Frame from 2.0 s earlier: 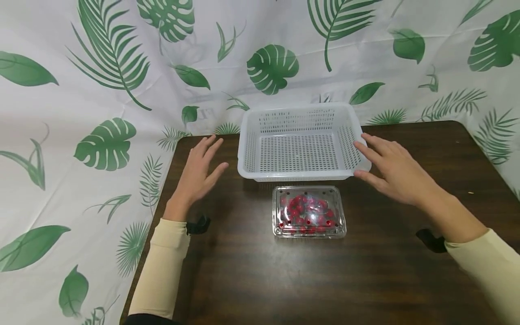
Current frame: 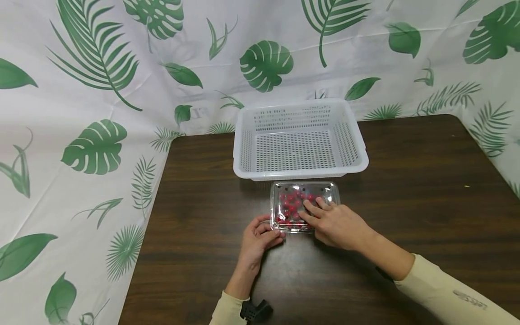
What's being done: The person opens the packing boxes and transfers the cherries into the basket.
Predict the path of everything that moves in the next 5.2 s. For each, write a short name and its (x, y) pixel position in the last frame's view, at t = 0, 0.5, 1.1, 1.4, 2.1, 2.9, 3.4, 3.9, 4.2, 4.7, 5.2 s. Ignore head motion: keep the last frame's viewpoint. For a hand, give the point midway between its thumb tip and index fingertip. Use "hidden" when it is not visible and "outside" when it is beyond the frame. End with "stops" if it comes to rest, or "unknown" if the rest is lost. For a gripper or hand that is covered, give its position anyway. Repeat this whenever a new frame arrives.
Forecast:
clear plastic clamshell box: (306, 207) (305, 207) (304, 210) (302, 211) (304, 220) (316, 222) (326, 220) (328, 217) stops
left hand: (279, 224) (279, 223) (277, 227) (277, 227) (270, 228) (271, 207) (273, 195) (275, 190) (275, 190) (275, 187) (272, 186)
right hand: (309, 222) (308, 222) (312, 210) (314, 203) (321, 190) (365, 193) (378, 206) (378, 213) stops

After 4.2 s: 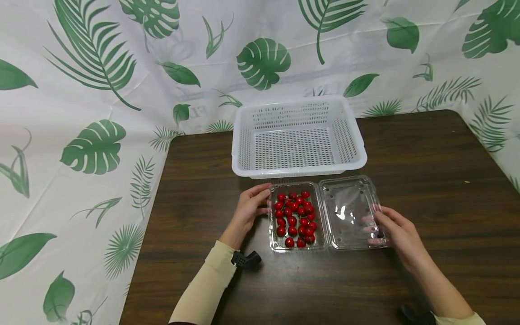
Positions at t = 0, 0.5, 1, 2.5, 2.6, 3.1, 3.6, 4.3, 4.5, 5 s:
red cherry: (292, 231) (292, 231) (292, 231) (292, 231) (292, 231) (291, 228) (290, 226) (289, 218) (288, 209) (296, 167)
left hand: (273, 188) (273, 185) (270, 184) (275, 220) stops
right hand: (374, 211) (372, 207) (374, 207) (303, 216) (297, 222) (293, 230) (290, 230) (288, 219) (289, 211) (299, 167)

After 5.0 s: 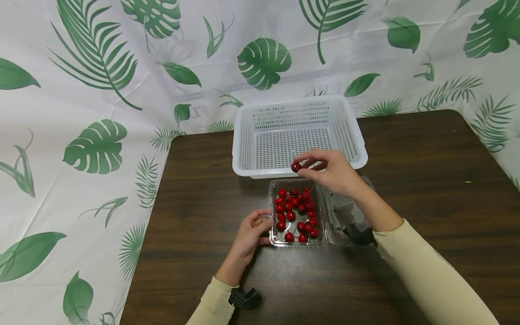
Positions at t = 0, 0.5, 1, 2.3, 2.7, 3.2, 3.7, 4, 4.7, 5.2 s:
red cherry: (296, 167) (302, 154) (306, 162) (329, 130) stops
red cherry: (291, 216) (291, 216) (291, 216) (291, 216) (288, 220) (288, 215) (297, 193) (308, 173) (317, 157) (317, 160)
right hand: (299, 167) (304, 153) (309, 154) (287, 218) (284, 220) (285, 214) (296, 192) (306, 171) (317, 154) (319, 152)

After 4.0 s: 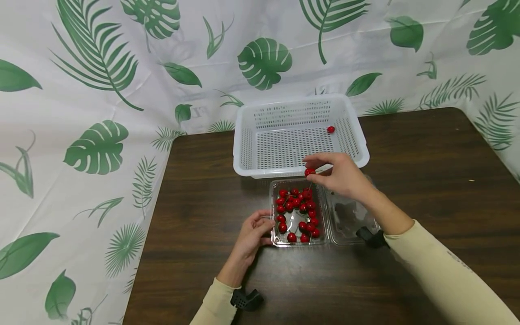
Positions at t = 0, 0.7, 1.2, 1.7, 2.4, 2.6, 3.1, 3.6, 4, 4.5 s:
red cherry: (310, 172) (319, 156) (318, 159) (302, 129) stops
red cherry: (309, 228) (309, 228) (309, 228) (309, 228) hidden hidden hidden hidden hidden (323, 153)
right hand: (308, 170) (319, 153) (320, 151) (322, 157) (292, 216) (296, 225) (298, 224) (296, 217) (301, 195) (321, 153)

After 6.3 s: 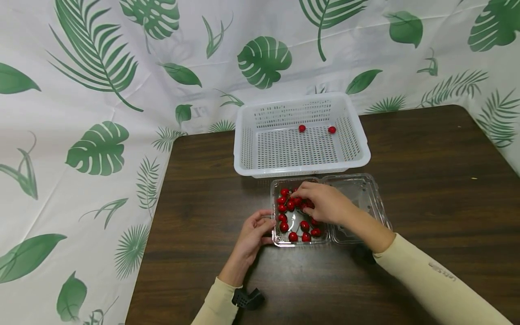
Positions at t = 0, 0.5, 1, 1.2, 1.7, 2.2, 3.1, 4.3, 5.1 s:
right hand: (299, 205) (301, 207) (297, 207) (295, 205) (301, 185) (327, 147) (328, 150) (290, 197) (288, 200)

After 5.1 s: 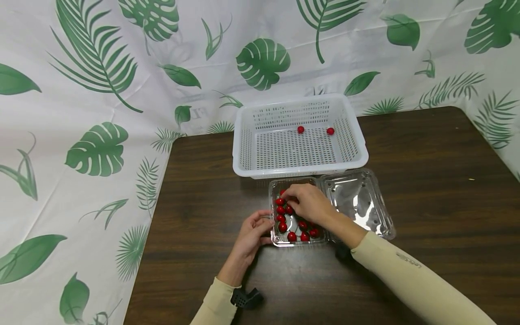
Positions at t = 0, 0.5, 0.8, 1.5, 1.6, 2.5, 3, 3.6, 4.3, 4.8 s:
red cherry: (289, 209) (290, 209) (287, 197) (315, 159) (319, 157) (326, 164) (306, 154) stops
right hand: (287, 201) (290, 199) (299, 186) (331, 149) (335, 148) (335, 151) (330, 153) (289, 193) (283, 200) (284, 201)

